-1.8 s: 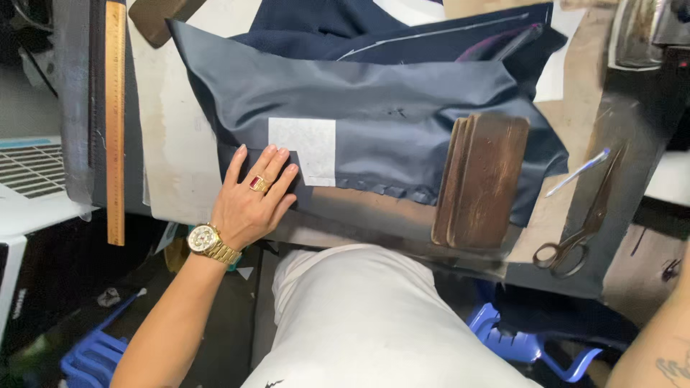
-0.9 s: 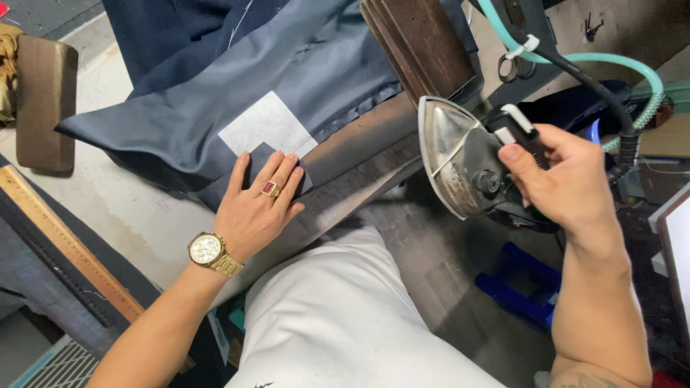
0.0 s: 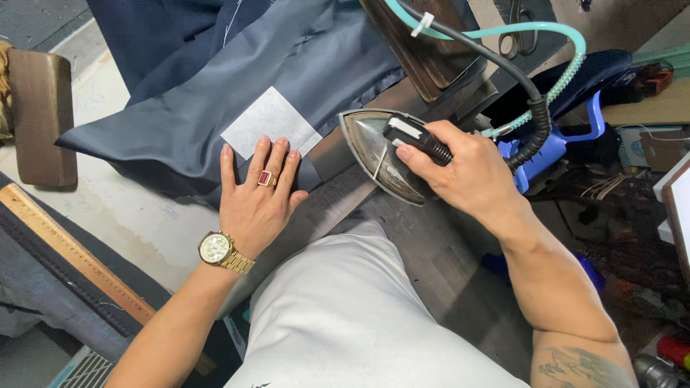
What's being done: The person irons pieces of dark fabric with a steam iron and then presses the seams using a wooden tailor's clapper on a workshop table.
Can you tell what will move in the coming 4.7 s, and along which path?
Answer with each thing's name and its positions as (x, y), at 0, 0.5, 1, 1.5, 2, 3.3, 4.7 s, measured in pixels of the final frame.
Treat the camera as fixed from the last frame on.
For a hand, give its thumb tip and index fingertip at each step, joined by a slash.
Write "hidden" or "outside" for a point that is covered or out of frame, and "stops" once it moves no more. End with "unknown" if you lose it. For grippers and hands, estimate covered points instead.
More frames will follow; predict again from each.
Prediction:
steam iron: (397, 153) (368, 138) (438, 156) (424, 154) (382, 138) (366, 142) (375, 163)
left hand: (308, 190)/(300, 152) (307, 189)/(298, 152) (306, 184)/(296, 149) (299, 140)/(282, 112) (295, 151)/(291, 122) (265, 104)/(283, 75) (70, 160)/(32, 132)
right hand: (403, 150)/(417, 139) (360, 134)/(389, 130) (436, 136)/(458, 141) (433, 146)/(448, 145) (380, 151)/(400, 128) (359, 188)/(382, 154) (378, 222)/(407, 180)

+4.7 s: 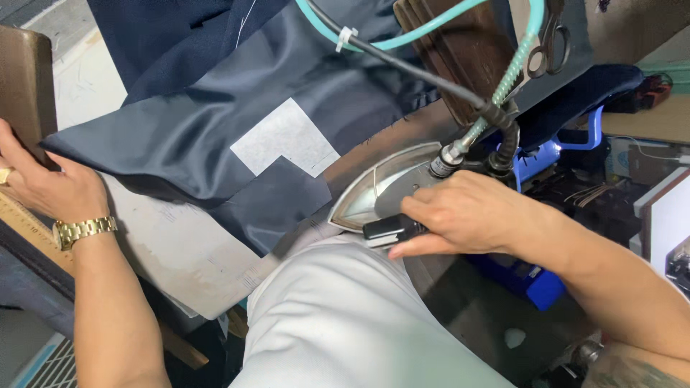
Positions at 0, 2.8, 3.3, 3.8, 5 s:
steam iron: (397, 194) (337, 126) (343, 136) (362, 153) (479, 189)
narrow wooden clapper: (26, 97) (36, 108) hidden hidden (298, 128)
left hand: (47, 153)/(0, 121) (44, 139)/(12, 131) unknown
right hand: (395, 260)/(429, 216) (328, 205)/(384, 153) (331, 214)/(386, 166) (343, 241)/(400, 194) (478, 221)/(512, 206)

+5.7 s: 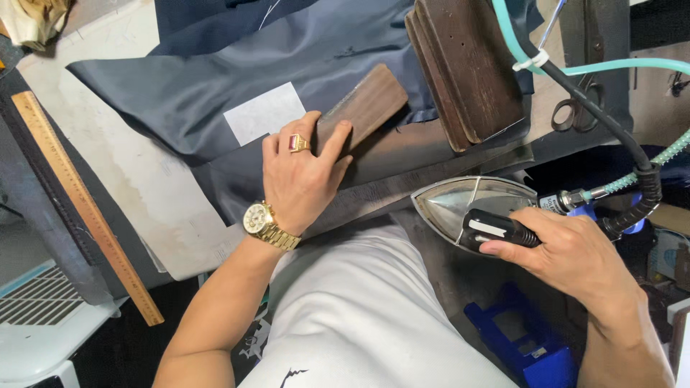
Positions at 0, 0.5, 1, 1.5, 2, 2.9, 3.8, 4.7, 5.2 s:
steam iron: (482, 213) (368, 145) (352, 127) (367, 148) (406, 200) (658, 109) outside outside (424, 85)
narrow wooden clapper: (354, 116) (270, 91) (260, 90) (247, 84) (351, 109) (357, 82) (295, 90) stops
wide dark wooden clapper: (474, 67) (474, 67) (474, 67) (474, 67) (474, 67) (474, 67) (494, 22) (274, 156) (274, 156)
dark wooden clapper: (434, 84) (434, 84) (434, 84) (434, 84) (434, 84) (434, 84) (434, 84) (507, 59) (381, 210)
left hand: (337, 150)/(337, 125) (269, 127)/(261, 101) (258, 130)/(249, 102) (249, 122)/(240, 96) (327, 132)/(344, 123) (353, 127)/(344, 104) (475, 97)/(475, 54) (497, 121)/(483, 90) (411, 233)/(387, 228)
right hand: (488, 250)/(520, 220) (348, 195)/(411, 172) (333, 191)/(393, 153) (339, 219)/(395, 182) (385, 259)/(442, 237) outside outside outside (426, 104)/(452, 45)

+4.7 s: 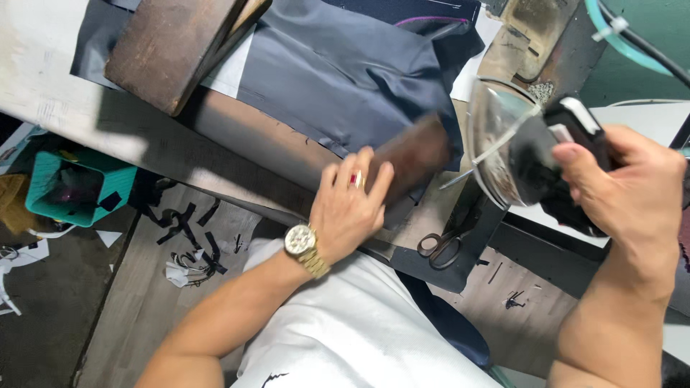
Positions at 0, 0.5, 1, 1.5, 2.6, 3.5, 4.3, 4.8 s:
steam iron: (534, 156) (337, 117) (370, 165) (498, 234) (248, 82) (275, 116) (361, 160) (485, 230)
dark wooden clapper: (408, 160) (233, 192) (275, 115) (385, 193) (188, 240) (197, 223) (296, 101) (383, 156)
left hand: (374, 200)/(377, 164) (242, 232)/(222, 209) (265, 162)/(257, 132) (346, 212)/(366, 198) (205, 270)/(180, 259) (208, 255)/(177, 241) (281, 144)/(277, 111) (353, 191)/(366, 169)
right hand: (560, 136)/(578, 170) (327, 130)/(375, 108) (359, 209)/(407, 183) (497, 272)/(545, 253) (267, 149)/(300, 91) (283, 197)/(317, 137) (357, 237)/(392, 191) (499, 284)/(541, 264)

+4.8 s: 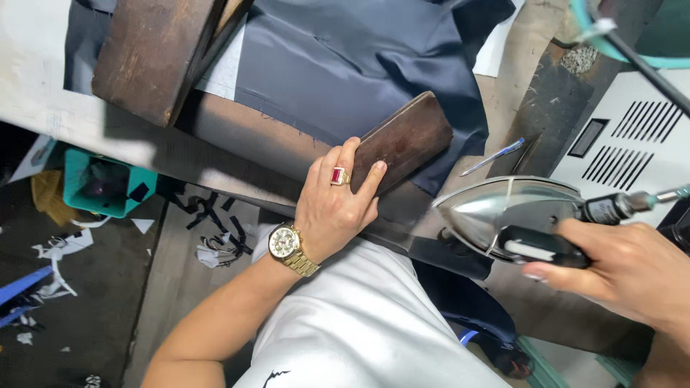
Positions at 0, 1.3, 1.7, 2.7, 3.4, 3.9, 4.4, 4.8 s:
steam iron: (515, 221) (501, 229) (528, 235) (367, 274) (540, 212) (637, 23) (666, 10) (666, 10)
dark navy garment with satin lining: (329, 65) (329, 65) (329, 65) (329, 65) (329, 65) (329, 65) (310, 22) outside
narrow wooden clapper: (229, 24) (229, 24) outside (17, 19) outside stops
wide dark wooden clapper: (153, 54) (153, 54) outside outside outside stops
dark wooden clapper: (399, 145) (401, 153) (400, 154) (400, 154) (400, 154) (416, 144) outside outside
left hand: (367, 186)/(380, 164) (366, 187)/(378, 154) (226, 56)/outside (16, 58)/outside (18, 12)/outside (401, 189)/(414, 147) (50, 76)/(9, 42) outside
right hand: (530, 280)/(580, 259) (503, 261)/(557, 245) (537, 263)/(552, 256) (393, 321)/(411, 309) (596, 193)/(568, 237) outside/(658, 1) (481, 16)/outside (422, 108)/(413, 88)

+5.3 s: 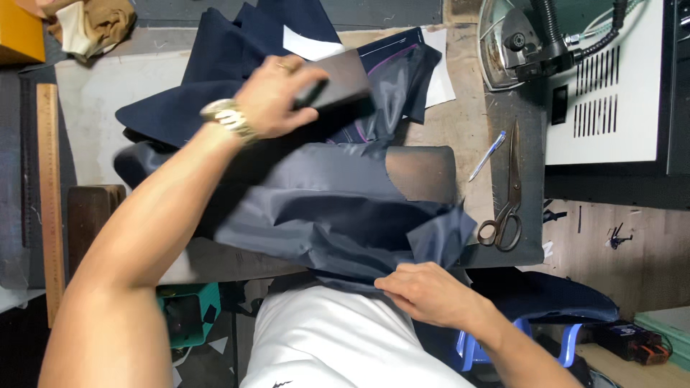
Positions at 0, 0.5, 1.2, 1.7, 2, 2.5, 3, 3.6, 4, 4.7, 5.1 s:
steam iron: (523, 43) (523, 43) (523, 43) (503, 51) (526, 58) (364, 158) (272, 207) (325, 179) (444, 144) (375, 183) (364, 177)
dark navy garment with satin lining: (318, 172) (302, 169) (296, 176) stops
dark wooden clapper: (329, 86) (326, 98) stops
left hand: (309, 110)/(318, 71) (292, 124)/(300, 103) (324, 216)/(302, 202) (344, 208)/(303, 202) (323, 207)/(293, 199) (338, 206)/(281, 203) (340, 205)/(277, 208) (341, 207)/(275, 211) (364, 214)/(323, 207) (376, 214)/(318, 211) (376, 214)/(316, 215)
right hand: (390, 292)/(381, 287) (389, 222)/(391, 215) (512, 68)/(534, 44) (528, 30)/(531, 25) (562, 4)/(575, 30) (436, 82)/(437, 72) (337, 178)/(355, 139) (362, 161)/(379, 119) (489, 76)/(508, 69) (383, 173)/(406, 138) (374, 200)/(387, 155)

